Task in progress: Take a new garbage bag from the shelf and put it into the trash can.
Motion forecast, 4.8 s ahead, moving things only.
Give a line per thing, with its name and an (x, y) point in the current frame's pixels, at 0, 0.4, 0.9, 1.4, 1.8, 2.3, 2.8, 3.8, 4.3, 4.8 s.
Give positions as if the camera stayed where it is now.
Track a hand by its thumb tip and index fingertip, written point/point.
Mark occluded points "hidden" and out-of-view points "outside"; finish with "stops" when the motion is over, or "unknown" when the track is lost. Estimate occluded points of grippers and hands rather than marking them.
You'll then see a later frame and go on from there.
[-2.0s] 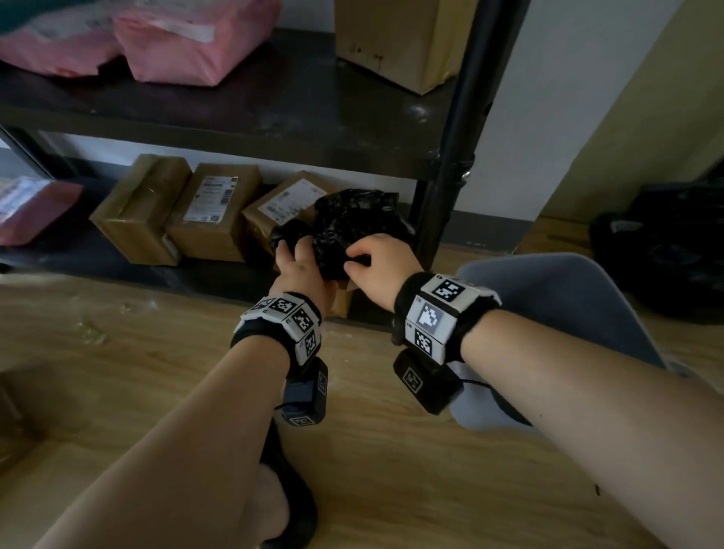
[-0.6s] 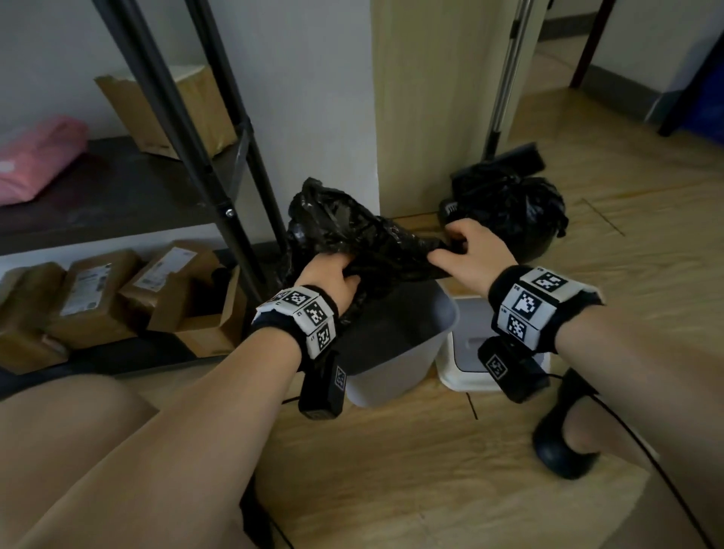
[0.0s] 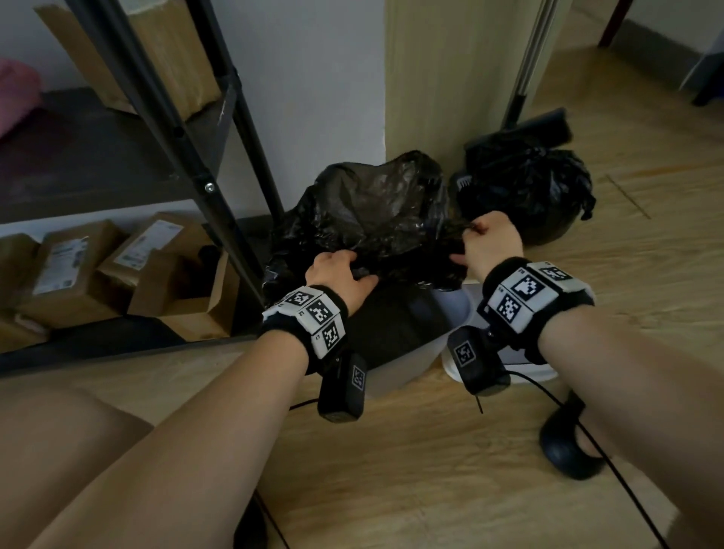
black garbage bag: (371, 224) (400, 219) (386, 257) (350, 316) (356, 317) (336, 328) (353, 320) (356, 320) (347, 315) (370, 323)
left hand: (376, 274)/(350, 254) (400, 268)/(386, 242) (344, 209)/(359, 232) (337, 286)/(324, 286) (285, 303)/(296, 313) (326, 324)/(318, 318) (293, 278)/(302, 291) (355, 368)/(355, 368) (382, 329)/(391, 320) (373, 321)/(380, 296)
right hand: (464, 230)/(463, 230) (480, 207)/(486, 211) (411, 256)/(411, 246) (367, 336)/(383, 345) (403, 289)/(400, 301) (317, 354)/(322, 369) (389, 324)/(387, 327) (439, 307)/(418, 301) (409, 357)/(397, 352) (410, 299)/(419, 287)

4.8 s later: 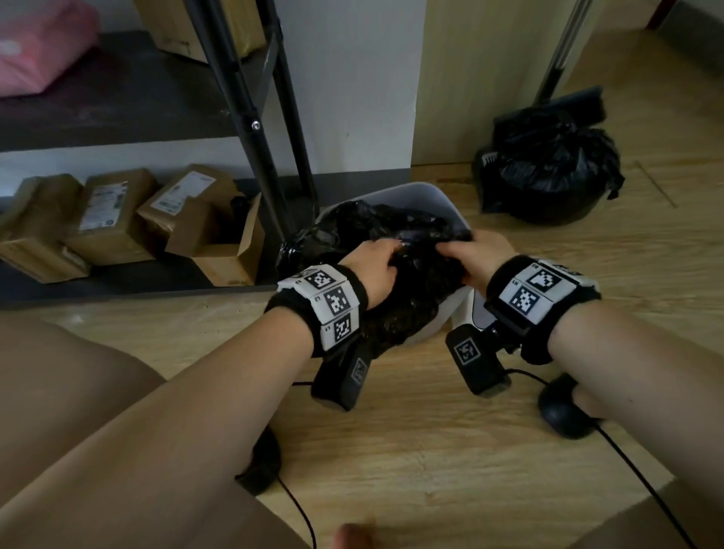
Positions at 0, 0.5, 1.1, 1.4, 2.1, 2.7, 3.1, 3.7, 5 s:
black garbage bag: (390, 269) (404, 263) (399, 276) (386, 279) (397, 257) (390, 257) (397, 243) (402, 242) (395, 238)
left hand: (394, 265)/(402, 245) (377, 316)/(358, 290) (346, 266)/(329, 259) (326, 278)/(326, 278) (336, 251)/(325, 221) (329, 200)/(331, 201) (340, 196)/(322, 202) (336, 203)/(317, 219) (369, 289)/(346, 224)
right hand: (430, 249)/(439, 241) (492, 246)/(492, 243) (466, 261)/(483, 241) (473, 263)/(442, 259) (483, 245)/(478, 220) (429, 225)/(439, 221) (471, 194)/(470, 194) (469, 225)/(462, 230) (446, 254)/(453, 257)

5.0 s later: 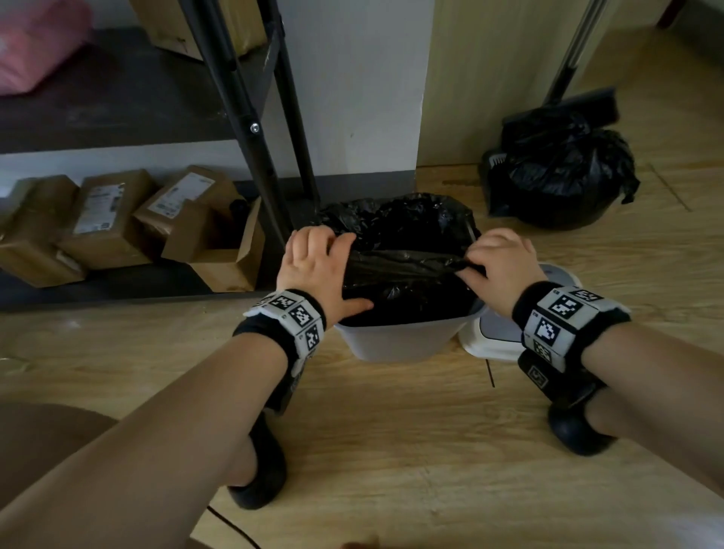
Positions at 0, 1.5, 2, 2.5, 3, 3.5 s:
black garbage bag: (402, 247) (404, 256) (404, 255) (406, 255) (405, 257) (406, 263)
left hand: (373, 300)/(350, 232) (373, 289)/(369, 248) (345, 261)/(353, 252) (387, 308)/(376, 257) (329, 293)/(340, 273) (334, 314)/(344, 304)
right hand: (456, 265)/(462, 267) (453, 277)/(462, 283) (454, 280)/(466, 291) (455, 292)/(459, 298) (472, 303)/(467, 292) (485, 319)/(481, 312)

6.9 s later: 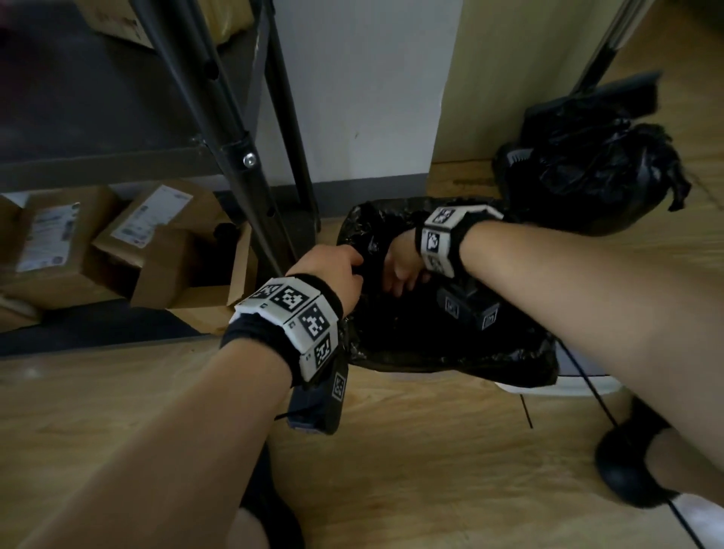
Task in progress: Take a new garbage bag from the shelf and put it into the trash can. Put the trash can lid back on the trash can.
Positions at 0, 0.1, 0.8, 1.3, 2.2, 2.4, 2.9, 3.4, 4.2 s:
black garbage bag: (430, 311) (434, 305) (428, 284) stops
gray and white swing lid: (571, 371) (571, 371) (571, 371) (578, 329) (691, 310) outside (578, 248) (470, 270) (454, 279)
left hand: (358, 267)/(358, 250) (365, 265)/(364, 248) (605, 333)/(594, 317) (597, 364)/(549, 325) (678, 330)/(627, 274) outside/(696, 230) (518, 243)/(472, 178) (417, 268)/(386, 221) (391, 289)/(349, 253)
right hand: (392, 290)/(393, 291) (398, 270)/(393, 284) (647, 316)/(639, 321) (639, 339)/(647, 332) outside outside (675, 230)/(684, 190) (553, 258)/(550, 230) (535, 282)/(546, 236)

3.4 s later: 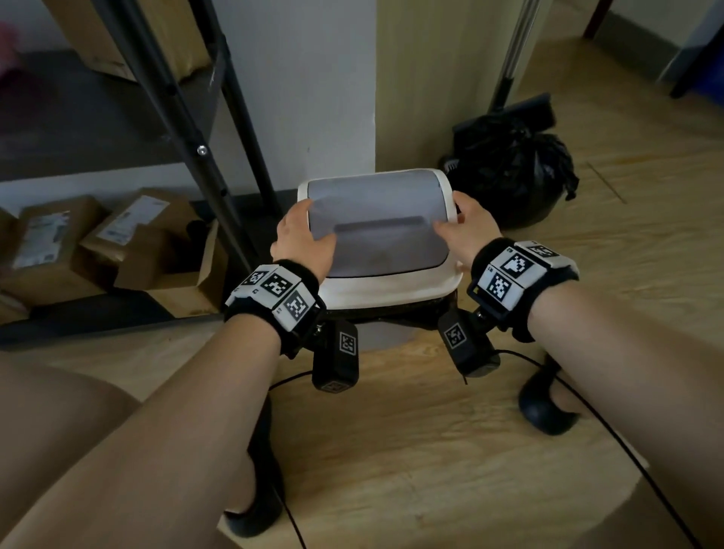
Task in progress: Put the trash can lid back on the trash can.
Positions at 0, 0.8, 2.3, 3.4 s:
black garbage bag: (390, 315) (390, 315) (378, 316) (363, 242)
gray plastic trash can: (379, 332) (379, 332) (369, 328) (357, 258)
gray and white swing lid: (379, 234) (371, 244) (373, 241) (356, 180)
left hand: (333, 230)/(312, 200) (319, 251)/(289, 228) (300, 281)/(291, 261) (289, 213)/(286, 198)
right hand: (436, 221)/(438, 204) (427, 241)/(438, 209) (448, 259)/(445, 261) (418, 193)/(418, 201)

